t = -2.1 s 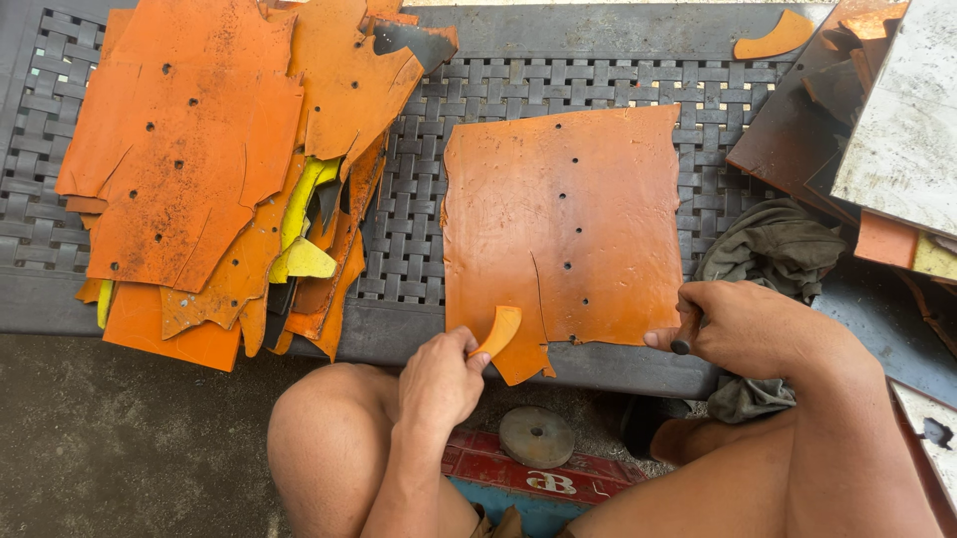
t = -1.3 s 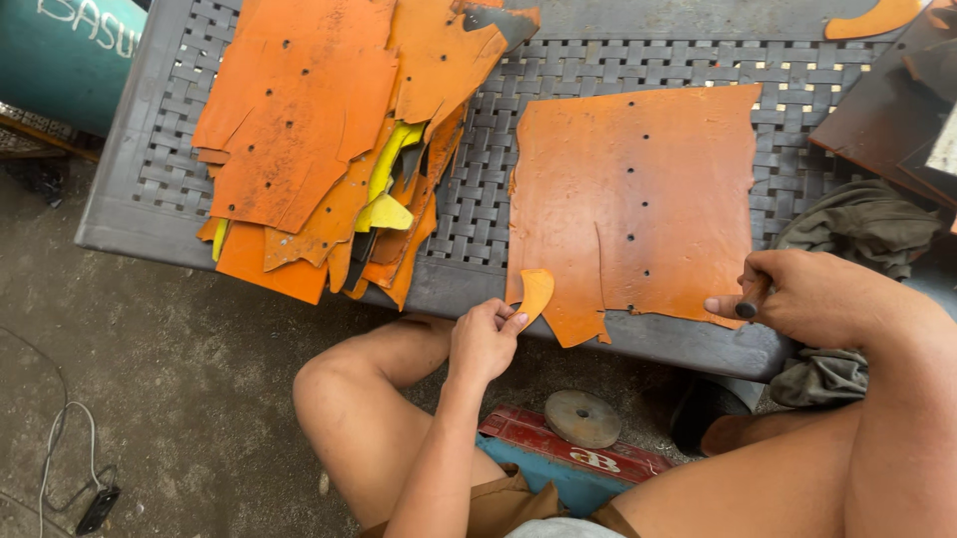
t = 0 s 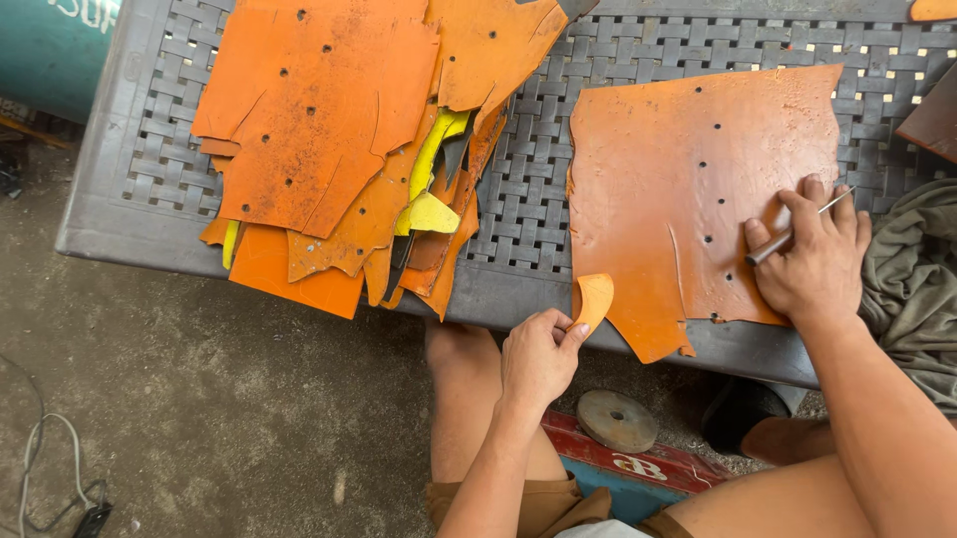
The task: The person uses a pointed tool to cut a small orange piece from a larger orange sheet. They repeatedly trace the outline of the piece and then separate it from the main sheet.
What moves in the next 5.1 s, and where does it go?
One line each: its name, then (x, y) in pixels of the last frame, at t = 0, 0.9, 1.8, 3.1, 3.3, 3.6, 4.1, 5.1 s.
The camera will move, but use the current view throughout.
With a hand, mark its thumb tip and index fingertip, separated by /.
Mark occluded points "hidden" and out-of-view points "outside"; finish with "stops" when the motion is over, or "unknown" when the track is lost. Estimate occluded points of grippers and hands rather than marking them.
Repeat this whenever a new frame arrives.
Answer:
small curved orange template piece: (594, 299) (603, 283) (610, 290) (613, 286) (612, 284) (616, 284) (615, 287) (610, 273)
awl with brown wooden handle: (788, 235) (714, 290) (660, 315) (658, 319) (657, 319) (704, 287) (678, 239) (713, 373)
left hand: (585, 329)/(570, 334) (577, 283)/(591, 256) (597, 304)/(599, 280) (612, 311)/(605, 276) (603, 310)/(607, 276) (597, 313)/(602, 276) (600, 319)/(601, 278) (606, 300)/(602, 305)
right hand: (750, 232)/(782, 204) (682, 290)/(697, 255) (625, 334)/(624, 296) (622, 331)/(627, 294) (623, 331)/(625, 292) (660, 260)/(655, 260) (636, 229)/(620, 248) (669, 334)/(646, 336)

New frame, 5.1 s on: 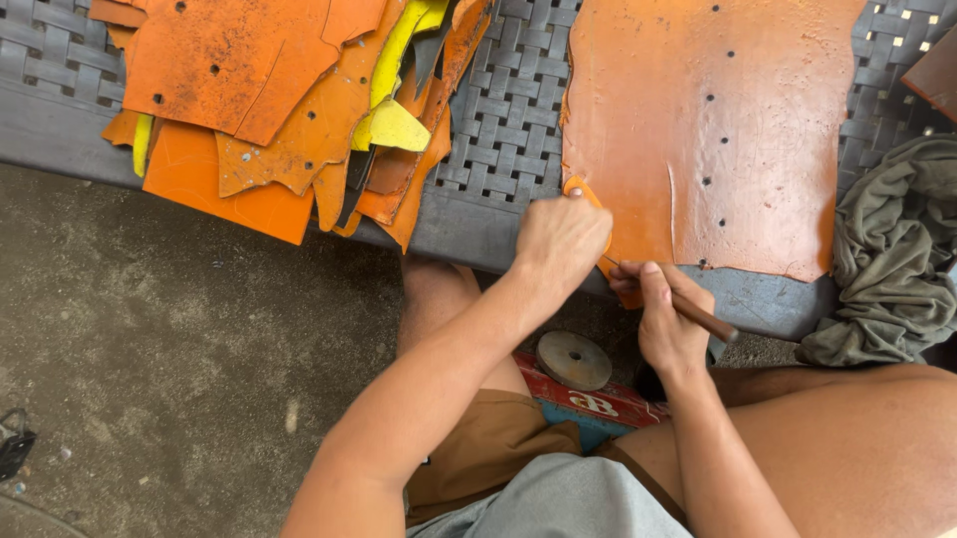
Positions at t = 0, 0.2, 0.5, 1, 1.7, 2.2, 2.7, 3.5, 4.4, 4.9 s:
small curved orange template piece: (588, 199) (585, 198) (582, 198) (576, 197) (569, 228) (576, 211) (575, 208) (566, 216) (626, 216) (626, 211)
awl with brown wooden handle: (683, 303) (645, 308) (637, 310) (799, 203) (564, 170) (563, 129) (570, 113) (782, 240) (653, 242) (653, 239)
left hand: (582, 227)/(577, 233) (597, 213)/(594, 220) (603, 224)/(597, 229) (630, 271)/(616, 246) (640, 273)/(627, 260) (628, 253)/(617, 247) (614, 245)/(592, 230) (571, 259)/(564, 228) (624, 235)/(612, 202) (618, 238)/(617, 207)
right hand: (644, 263)/(619, 265) (612, 272)/(598, 271) (599, 274)/(599, 280) (752, 153)/(703, 162) (536, 194)/(552, 207) (524, 145)/(546, 161) (539, 131)/(554, 150) (720, 219)/(719, 218) (622, 267)/(632, 204) (625, 257)/(635, 203)

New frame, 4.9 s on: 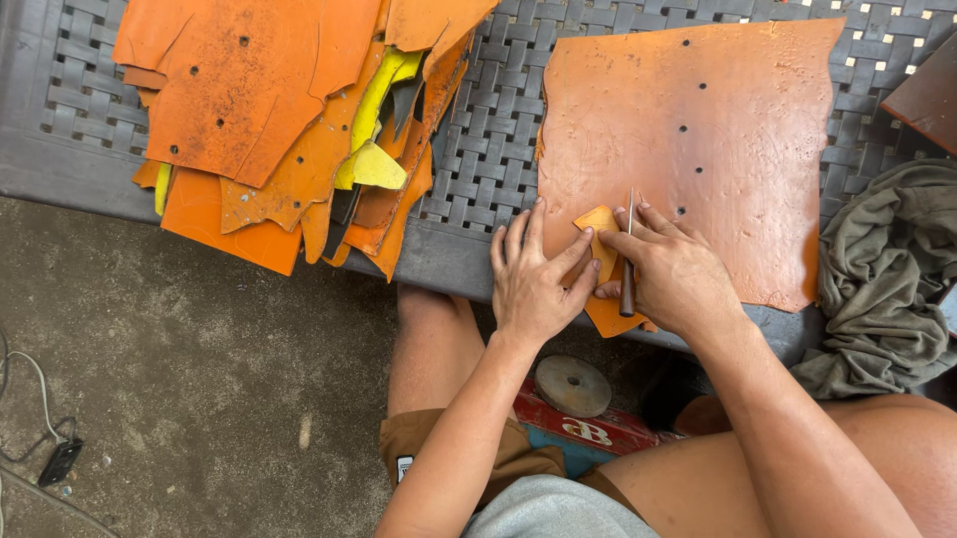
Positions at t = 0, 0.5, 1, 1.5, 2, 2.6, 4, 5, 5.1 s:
small curved orange template piece: (601, 239) (597, 239) (597, 238) (597, 237) (596, 238) (596, 240) (598, 228) (593, 225) (590, 221)
awl with brown wooden handle: (628, 266) (626, 267) (625, 267) (624, 265) (624, 265) (626, 267) (677, 152) (659, 332) (656, 342)
left hand: (595, 265)/(593, 235) (593, 266)/(589, 234) (592, 266)/(591, 238) (593, 264)/(590, 236) (587, 258)/(590, 235) (579, 258)/(589, 236) (577, 276)/(578, 249) (581, 262)/(572, 265) (588, 254)/(580, 264)
right hand: (601, 283)/(610, 231) (602, 283)/(605, 235) (598, 285)/(605, 235) (600, 285)/(605, 235) (598, 285)/(604, 235) (598, 289)/(606, 235) (631, 144)/(620, 178) (626, 287)/(612, 303) (628, 296)/(610, 304)

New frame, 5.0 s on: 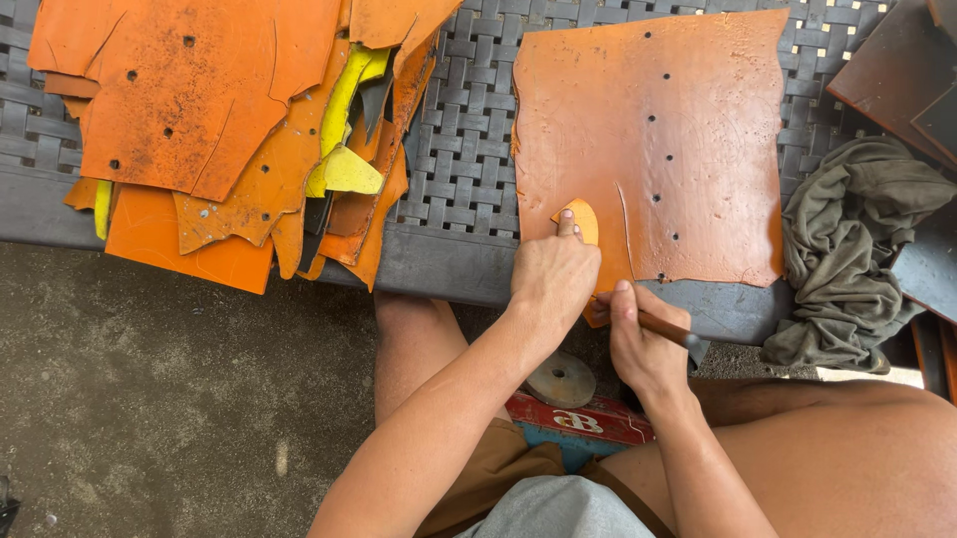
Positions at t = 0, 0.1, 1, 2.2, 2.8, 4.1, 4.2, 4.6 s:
awl with brown wooden handle: (658, 326) (657, 336) (679, 329) (640, 287) stops
left hand: (574, 261)/(565, 263) (579, 251)/(572, 262) (590, 263)/(592, 250) (576, 265)/(580, 238) stops
right hand: (622, 283)/(608, 300) (627, 293)/(608, 301) (649, 288)/(640, 283) (594, 280)/(622, 254) (598, 276)/(621, 253) (598, 291)/(619, 262) stops

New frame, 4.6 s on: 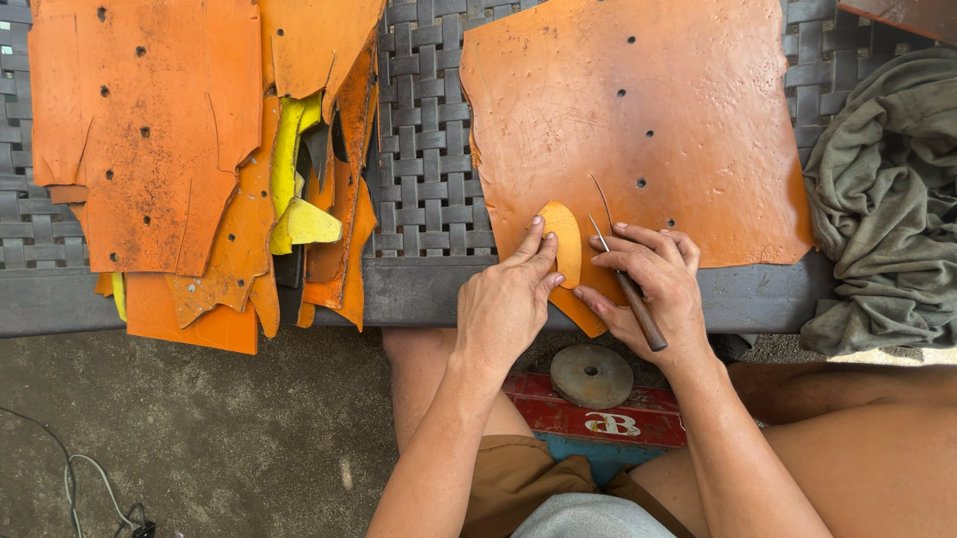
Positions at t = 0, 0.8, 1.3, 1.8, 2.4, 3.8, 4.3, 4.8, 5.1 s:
awl with brown wooden handle: (631, 294) (629, 296) (627, 301) (628, 300) (629, 296) (603, 296) (608, 296) (608, 286) (609, 285)
left hand: (558, 274)/(555, 240) (554, 276)/(551, 240) (552, 278)/(550, 244) (552, 281)/(550, 245) (554, 281)/(553, 247) (539, 297)/(549, 260) (539, 297)/(553, 256) (545, 280)/(553, 249) (547, 272)/(552, 244)
right hand: (579, 295)/(599, 263) (584, 291)/(596, 267) (578, 294)/(592, 271) (578, 294)/(592, 271) (580, 293)/(594, 269) (562, 297)/(581, 270) (562, 292)/(586, 264) (563, 285)/(584, 255) (567, 286)/(588, 255)

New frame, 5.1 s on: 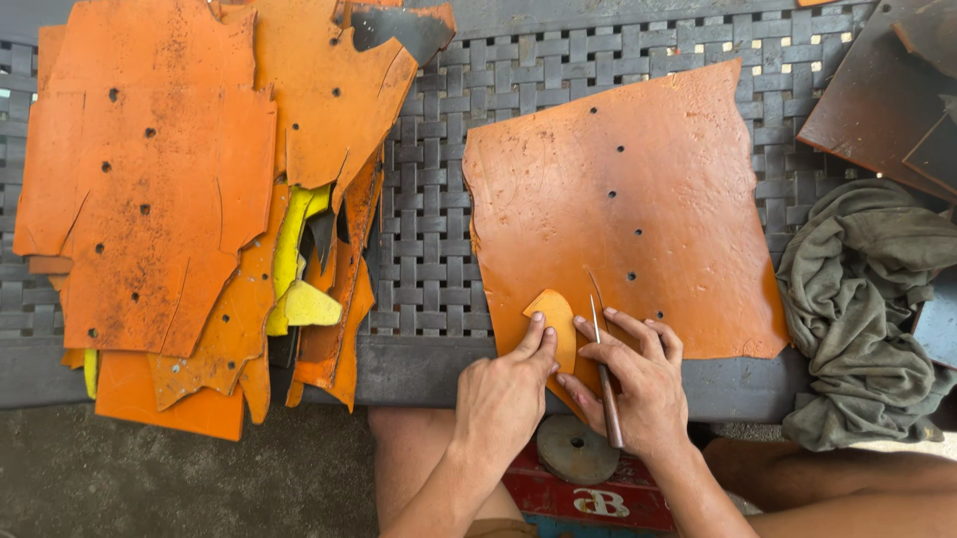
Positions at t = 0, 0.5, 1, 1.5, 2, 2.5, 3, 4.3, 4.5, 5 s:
small curved orange template piece: (556, 324) (549, 300) (546, 297) (542, 298) (552, 330) (557, 340) (558, 350) (534, 313) (526, 335) (479, 352)
awl with brown wooden handle: (606, 384) (676, 473) (589, 477) (620, 466) (656, 333) (519, 294) (494, 338) (708, 310) (806, 399) (780, 408)
left hand: (544, 364)/(548, 335) (563, 338)/(559, 344) (565, 336)/(568, 341) (565, 343)/(569, 347) (609, 356)/(591, 355) (588, 331)/(592, 345) (605, 352)/(592, 337) (585, 347)/(571, 340) (547, 387)/(534, 385) (473, 385)/(450, 342)
right hand: (564, 381)/(586, 353) (644, 418)/(629, 406) (560, 436)/(559, 421) (591, 424)/(587, 416) (582, 303)/(574, 317) (489, 325)/(518, 341) (469, 336)/(485, 326) (623, 296)/(645, 292) (719, 364)/(723, 330) (710, 388)/(721, 362)

